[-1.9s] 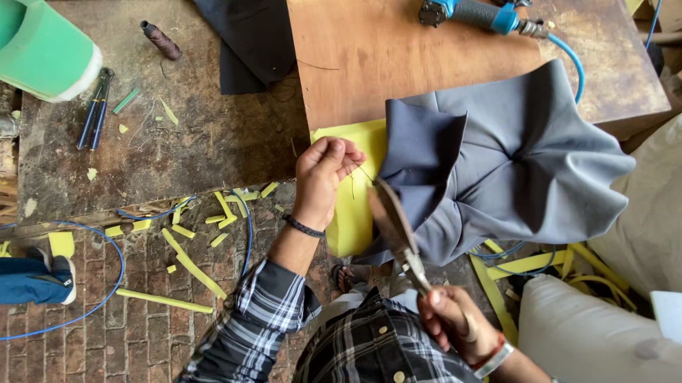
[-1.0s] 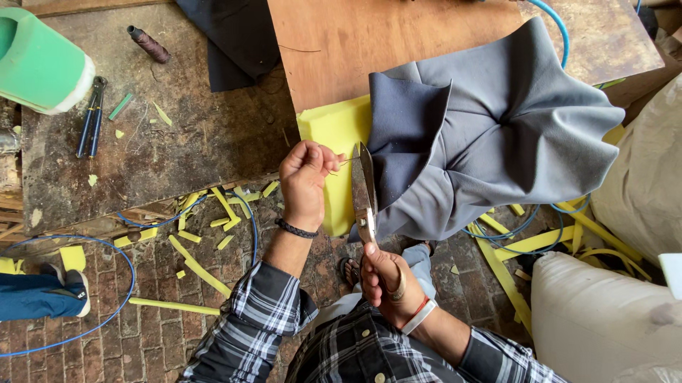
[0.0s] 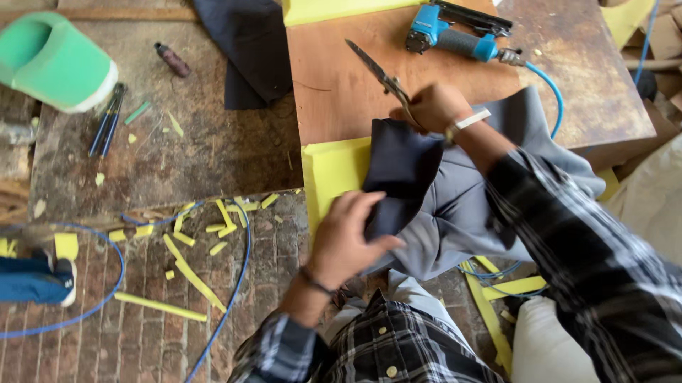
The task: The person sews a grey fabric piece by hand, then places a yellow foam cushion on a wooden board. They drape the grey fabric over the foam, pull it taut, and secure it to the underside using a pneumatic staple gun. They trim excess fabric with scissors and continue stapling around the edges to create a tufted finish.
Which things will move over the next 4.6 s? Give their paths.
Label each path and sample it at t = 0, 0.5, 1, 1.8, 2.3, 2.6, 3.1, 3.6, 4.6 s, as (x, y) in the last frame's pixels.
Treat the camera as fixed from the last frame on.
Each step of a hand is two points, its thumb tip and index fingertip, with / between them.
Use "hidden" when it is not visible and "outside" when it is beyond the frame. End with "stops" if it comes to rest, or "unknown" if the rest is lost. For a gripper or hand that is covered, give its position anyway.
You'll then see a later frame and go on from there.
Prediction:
large brass-handled scissors: (391, 85) (374, 82) stops
grey tufted fabric over yellow foam cushion: (448, 191) (425, 194) (414, 193) (392, 192) (404, 187) (396, 196) (413, 184) (397, 187) (397, 185)
left hand: (387, 238)/(366, 200) (273, 204)/(279, 205) (271, 230)/(264, 232) (410, 120)/(407, 110) (492, 246)/(480, 229) (482, 277)/(486, 281) (428, 180)/(424, 173) (423, 180)/(423, 176) (454, 186)/(445, 176)
right hand: (393, 117)/(414, 127) (406, 102)/(406, 87) (530, 182)/(545, 172) (493, 167)/(498, 147) (480, 180)/(466, 178) (480, 174)/(471, 177) (471, 162)/(459, 167) (462, 173)/(448, 168) (481, 174)/(475, 172)

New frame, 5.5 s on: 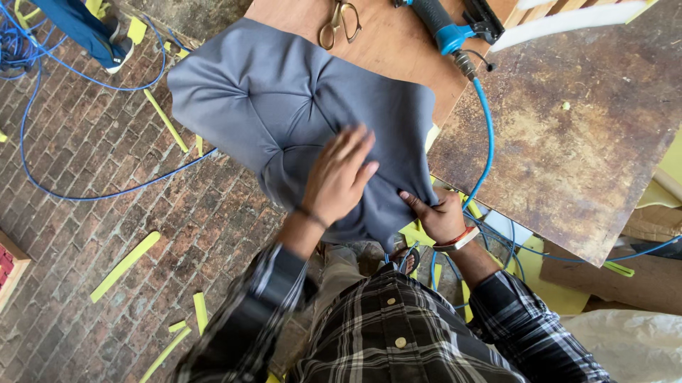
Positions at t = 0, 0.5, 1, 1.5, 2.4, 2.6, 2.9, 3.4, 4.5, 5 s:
grey tufted fabric over yellow foam cushion: (309, 128) (303, 128) (305, 129) (304, 130) (308, 131) (308, 132) (307, 127) (304, 128) (303, 140) (299, 137)
blue pneumatic staple gun: (444, 16) (444, 16) (444, 16) (444, 16) (444, 16) (444, 16) (444, 16) (444, 16) (437, 7) (488, 79)
left hand: (379, 170)/(372, 143) (384, 166)/(377, 124) (400, 162)/(405, 123) (387, 168)/(384, 128) (391, 240)/(384, 237) (384, 238)/(382, 234) (384, 237)/(378, 237) (391, 172)/(395, 133) (396, 200)/(400, 151) (393, 199)/(397, 148)
right hand: (404, 197)/(410, 205) (426, 124)/(443, 105) (429, 180)/(420, 170) (409, 198)/(406, 190) (414, 187)/(413, 173) (408, 199)/(411, 175) (397, 207)/(405, 182) (413, 202)/(409, 194) (424, 80)/(436, 58) (454, 126)/(472, 101)

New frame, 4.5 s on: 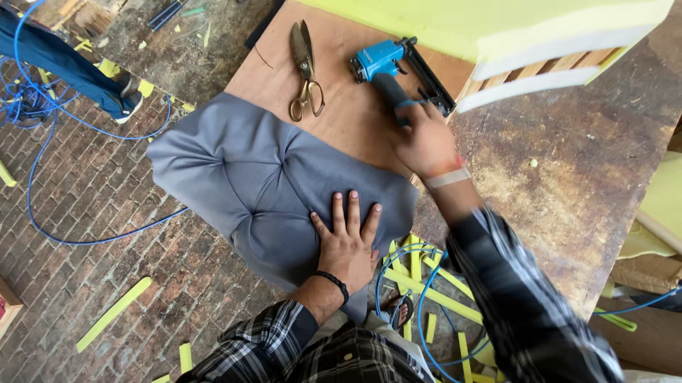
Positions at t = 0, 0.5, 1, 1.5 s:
grey tufted fabric over yellow foam cushion: (282, 194) (278, 192) (268, 187) (270, 184)
blue pneumatic staple gun: (396, 80) (439, 153) (412, 273) (411, 271)
left hand: (376, 252)/(377, 204) (373, 251)/(374, 201) (362, 246)/(364, 194) (361, 245)/(361, 193)
right hand: (399, 136)/(409, 116) (426, 182)/(441, 157) (399, 288)/(404, 273) (398, 286)/(401, 272)

